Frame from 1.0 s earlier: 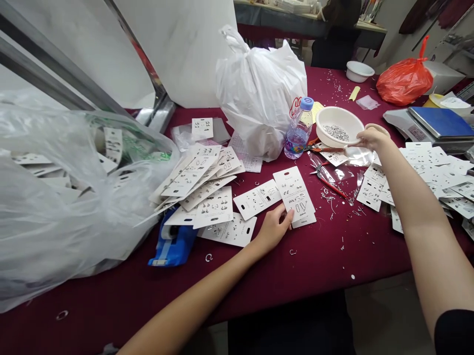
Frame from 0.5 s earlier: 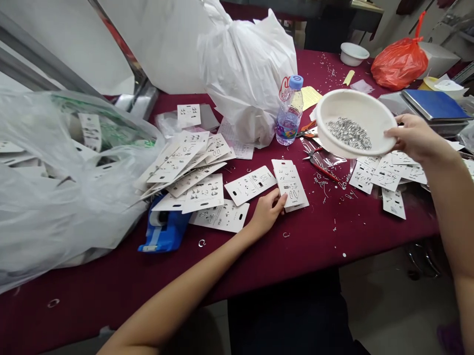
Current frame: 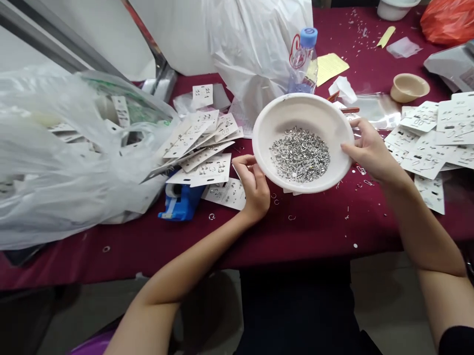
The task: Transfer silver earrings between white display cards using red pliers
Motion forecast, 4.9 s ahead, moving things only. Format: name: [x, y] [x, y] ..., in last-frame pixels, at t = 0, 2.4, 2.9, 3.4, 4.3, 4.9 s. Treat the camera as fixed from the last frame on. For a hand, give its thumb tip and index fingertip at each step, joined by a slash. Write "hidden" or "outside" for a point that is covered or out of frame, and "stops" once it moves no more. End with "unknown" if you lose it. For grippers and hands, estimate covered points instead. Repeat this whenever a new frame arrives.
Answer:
white plastic bowl of silver earring parts: [302, 143] [295, 141] [299, 147] [297, 154] [291, 156] [287, 161]
right hand: [331, 148]/[343, 133] [329, 150]/[333, 137] [331, 154]/[336, 139] [330, 157]/[336, 141] [321, 163]/[334, 149] [316, 164]/[327, 153]

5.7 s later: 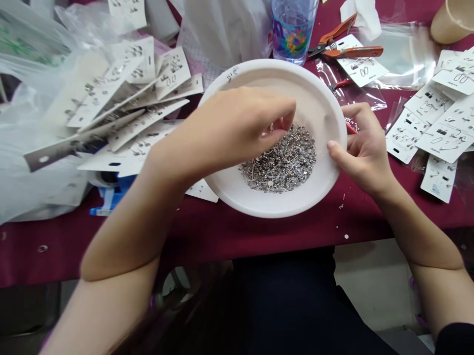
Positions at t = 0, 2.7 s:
white plastic bowl of silver earring parts: [272, 138] [297, 135]
left hand: [281, 129]/[282, 135] [278, 152]/[260, 172]
right hand: [315, 146]/[334, 125] [342, 151]/[347, 119]

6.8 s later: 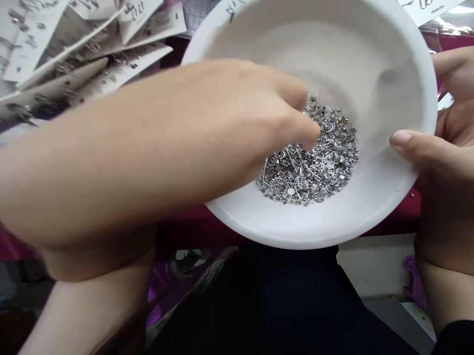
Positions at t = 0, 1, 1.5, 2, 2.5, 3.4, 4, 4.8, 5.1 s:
white plastic bowl of silver earring parts: [311, 113] [306, 116] [306, 116] [305, 115] [299, 119] [304, 128] [299, 128] [298, 130] [288, 148]
right hand: [387, 138]/[400, 68] [396, 124]/[395, 69] [395, 122]/[397, 66] [388, 131]/[397, 66] [378, 134]/[388, 77] [378, 136]/[392, 83] [380, 134]/[393, 87] [364, 151]/[391, 93] [347, 168]/[368, 114]

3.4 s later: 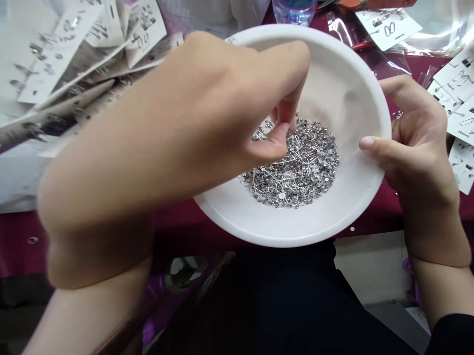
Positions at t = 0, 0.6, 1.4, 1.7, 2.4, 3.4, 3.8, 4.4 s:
white plastic bowl of silver earring parts: [290, 136] [286, 136] [286, 138] [278, 154] [276, 157] [277, 155] stops
left hand: [265, 113]/[266, 109] [276, 82]/[293, 99] [309, 143]/[301, 144] [295, 150]/[296, 142] [290, 134]/[292, 143] [301, 110]/[303, 99] [265, 40]/[312, 98] [308, 175]/[321, 174]
right hand: [351, 141]/[359, 98] [351, 140]/[360, 101] [343, 154]/[359, 106] [330, 170]/[343, 123] [326, 169]/[340, 124] [330, 165]/[342, 124] [332, 158]/[344, 123] [328, 162]/[342, 124]

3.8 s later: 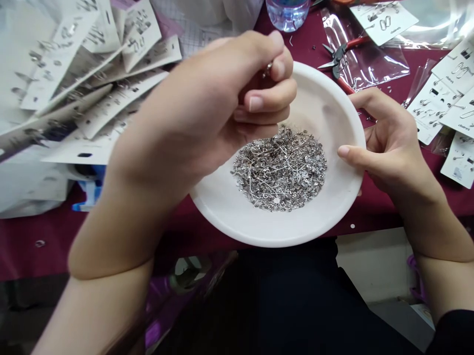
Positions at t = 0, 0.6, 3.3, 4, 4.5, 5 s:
white plastic bowl of silver earring parts: [275, 153] [275, 153] [282, 131] stops
left hand: [256, 38]/[307, 95] [306, 173]/[319, 172] [253, 135]/[253, 147] [256, 116]/[251, 128] [248, 122]/[246, 131] [253, 101]/[251, 116]
right hand: [329, 155]/[340, 119] [324, 159]/[338, 120] [346, 137]/[354, 103] [346, 129]/[349, 103] [349, 128]/[351, 103] [347, 133]/[348, 105]

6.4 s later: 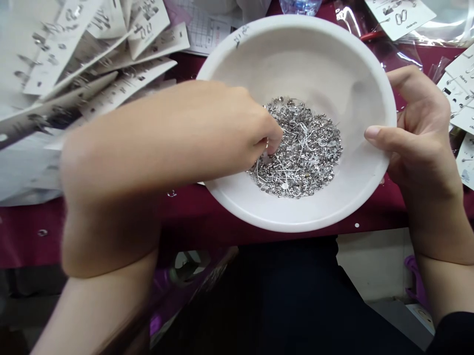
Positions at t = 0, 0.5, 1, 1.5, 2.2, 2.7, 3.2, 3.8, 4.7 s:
right hand: [364, 124]/[366, 100] [366, 118]/[367, 99] [366, 122]/[368, 100] [362, 133]/[371, 94] [361, 134]/[367, 96] [362, 131]/[367, 99] [359, 132]/[372, 95] [358, 131]/[378, 91] [361, 128]/[381, 88]

